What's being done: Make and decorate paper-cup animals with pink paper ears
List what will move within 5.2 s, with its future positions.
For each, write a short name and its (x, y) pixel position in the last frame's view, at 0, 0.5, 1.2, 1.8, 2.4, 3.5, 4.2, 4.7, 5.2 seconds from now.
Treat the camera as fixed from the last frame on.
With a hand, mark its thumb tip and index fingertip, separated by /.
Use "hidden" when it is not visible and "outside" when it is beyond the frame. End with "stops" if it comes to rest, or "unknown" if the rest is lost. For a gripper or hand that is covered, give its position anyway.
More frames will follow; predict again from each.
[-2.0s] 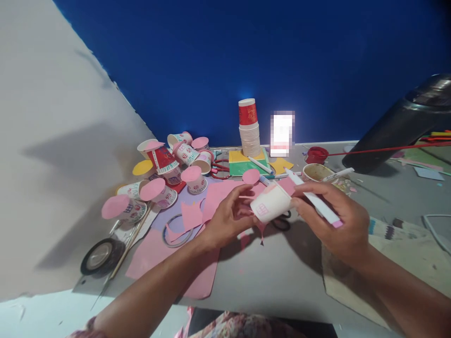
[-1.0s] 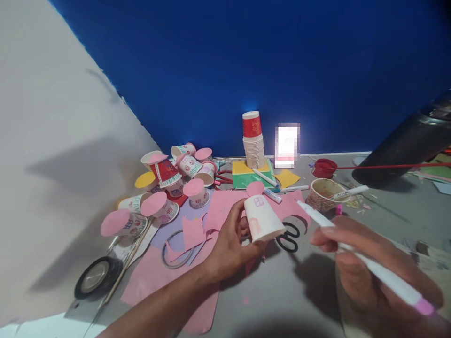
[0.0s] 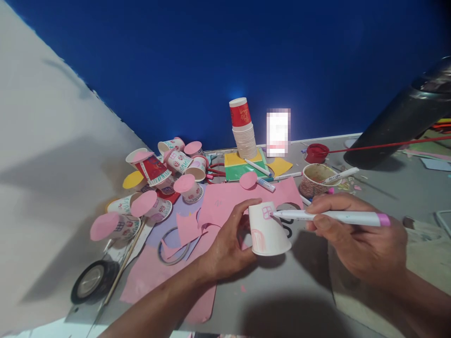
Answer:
white paper cup with drawings: (268, 229) (269, 231) (271, 235) (272, 236) (271, 236) (261, 217) (261, 220) (232, 194) (236, 195)
white marker with purple end: (333, 217) (331, 217) (333, 216) (339, 211) (344, 212) (312, 232) (298, 237) (312, 186) (289, 193)
left hand: (274, 252)/(260, 203) (274, 252)/(262, 204) (274, 256)/(264, 207) (274, 257)/(264, 208) (274, 257)/(264, 207) (266, 247)/(249, 198) (262, 244)/(252, 199) (237, 214)/(220, 184) (240, 209)/(221, 184)
right hand: (311, 214)/(308, 217) (311, 213)/(308, 219) (313, 209)/(308, 216) (317, 207)/(313, 216) (322, 206)/(318, 217) (287, 233)/(288, 228) (286, 233)/(279, 234) (313, 178)/(302, 182) (296, 187)/(283, 189)

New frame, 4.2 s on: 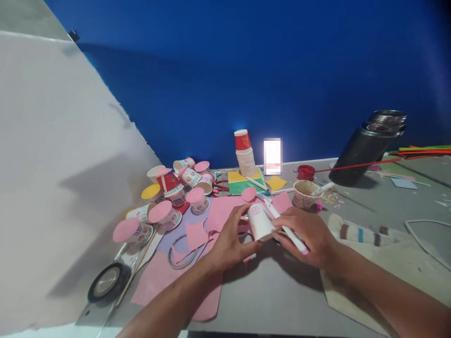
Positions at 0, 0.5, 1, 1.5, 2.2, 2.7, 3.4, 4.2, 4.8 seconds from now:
white paper cup with drawings: (260, 222) (237, 203) (240, 204) (237, 203) (255, 219) (259, 225) (262, 227) (245, 215) (253, 240)
white marker with purple end: (286, 227) (298, 194) (280, 201) (272, 211) (278, 214) stops
white marker with pink end: (283, 191) (283, 191) (283, 191) (283, 191) (283, 191) (283, 191) (286, 205) (290, 225) (287, 229)
left hand: (262, 244)/(253, 206) (241, 220)/(227, 194) (244, 215)/(228, 195) (239, 216)/(225, 195) (254, 237)/(245, 206) (253, 240)/(252, 210) (251, 240)/(256, 212) (240, 225)/(240, 201) (247, 235)/(246, 204)
right hand: (280, 230)/(274, 228) (298, 188)/(292, 193) (286, 196)/(278, 199) (278, 213)/(274, 211) (301, 173)/(301, 176) (302, 157)/(293, 173) (264, 195)/(262, 187) (291, 232)/(298, 237) (285, 236)/(293, 243)

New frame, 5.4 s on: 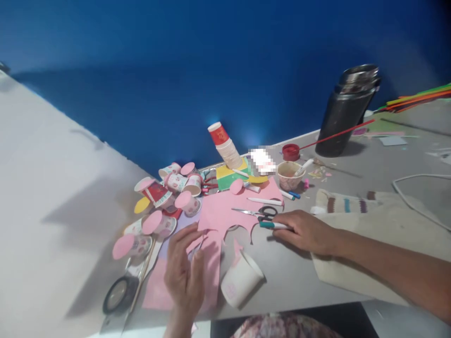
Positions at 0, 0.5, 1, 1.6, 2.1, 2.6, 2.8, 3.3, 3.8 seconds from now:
white paper cup with drawings: (242, 279) (249, 292) (248, 257) (213, 204) (217, 200) (217, 200) (217, 200) (218, 194) (213, 186)
white marker with pink end: (278, 226) (283, 274) (272, 238) (277, 215) (268, 230) (266, 214) (265, 216) (263, 212) (267, 190)
teal marker cap: (266, 225) (266, 278) (260, 229) (266, 202) (261, 230) (218, 239) (232, 238) stops
left hand: (203, 249)/(207, 237) (243, 316)/(209, 271) (243, 289)/(224, 246) (207, 213)/(200, 200) (251, 233)/(261, 226) (208, 250)/(212, 248) (213, 234)/(213, 224) (219, 208)/(214, 183) (218, 202)/(198, 176)
right hand: (274, 230)/(278, 236) (279, 308)/(283, 294) (260, 261)/(269, 259) (268, 207)/(263, 222) (264, 237)/(273, 246) (267, 217)/(273, 231) (264, 218)/(269, 232) (262, 215)/(262, 223) (270, 198)/(265, 188)

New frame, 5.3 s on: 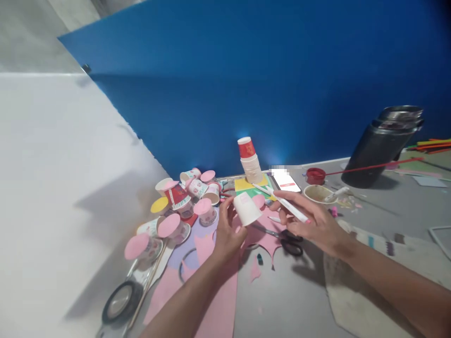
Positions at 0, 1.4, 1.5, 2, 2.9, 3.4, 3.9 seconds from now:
white paper cup with drawings: (247, 208) (255, 219) (251, 211) (255, 219) (241, 209) stops
white marker with pink end: (290, 207) (316, 191) (367, 159) (299, 219) (295, 221) (280, 245) (269, 248)
left hand: (249, 226)/(235, 200) (257, 236)/(247, 204) (253, 230)/(243, 201) (255, 238)/(249, 205) (241, 222)/(229, 196) (243, 224)/(231, 197) (245, 219)/(230, 196)
right hand: (284, 223)/(274, 199) (302, 195)/(301, 177) (338, 170)/(336, 160) (286, 217)/(286, 223) (284, 222)/(282, 226) (272, 245)/(274, 251) (260, 251)/(261, 254)

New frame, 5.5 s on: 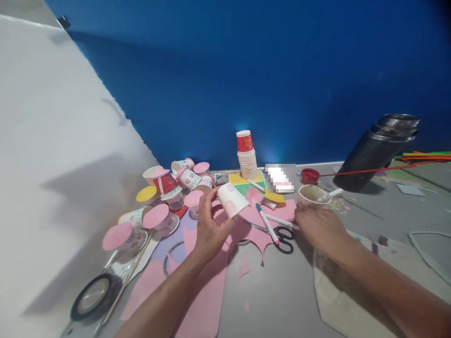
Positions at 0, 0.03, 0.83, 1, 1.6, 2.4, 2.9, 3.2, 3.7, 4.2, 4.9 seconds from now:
white paper cup with drawings: (233, 200) (233, 200) (238, 207) (239, 208) (242, 209) (246, 214) (248, 217) (250, 221) (252, 223) (253, 224) (256, 226)
white marker with green end: hidden hidden (282, 223) (275, 220) (279, 207) (296, 210) (291, 217) (298, 226) (294, 232) (294, 232) (295, 239)
right hand: (309, 223)/(302, 227) (309, 223)/(302, 227) (301, 225)/(304, 232) (286, 222)/(293, 231) (294, 201)/(293, 206) (307, 188)/(301, 195) (292, 214)/(286, 220) (287, 226)/(285, 228) (284, 234)/(280, 233) (285, 233)/(282, 235) (287, 240)/(283, 245)

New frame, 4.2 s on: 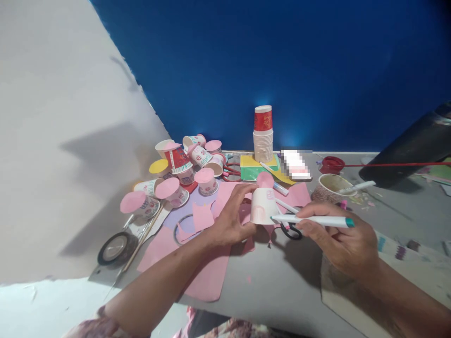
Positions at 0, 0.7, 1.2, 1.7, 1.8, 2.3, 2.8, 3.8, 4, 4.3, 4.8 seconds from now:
white paper cup with drawings: (264, 207) (267, 209) (267, 210) (266, 208) (266, 208) (268, 208) (269, 206) (269, 209) (269, 211) (268, 212) (274, 208)
white marker with green end: (313, 221) (314, 228) (313, 225) (317, 224) (319, 226) (325, 230) (329, 223) (323, 229) (317, 230) (316, 230) (310, 193)
left hand: (255, 224)/(261, 190) (260, 228)/(264, 194) (262, 230)/(264, 195) (259, 229)/(263, 194) (256, 227)/(263, 193) (258, 228)/(263, 193) (261, 228)/(262, 191) (267, 234)/(265, 195) (266, 235)/(266, 197) (267, 236)/(266, 198) (271, 234)/(266, 191)
right hand: (299, 220)/(297, 221) (302, 227)/(298, 232) (301, 225)/(299, 229) (307, 222)/(305, 229) (308, 223)/(305, 230) (313, 227)/(310, 234) (321, 223)/(314, 225) (313, 228)/(307, 233) (311, 231)/(305, 234) (309, 230)/(304, 235) (285, 233)/(290, 185)

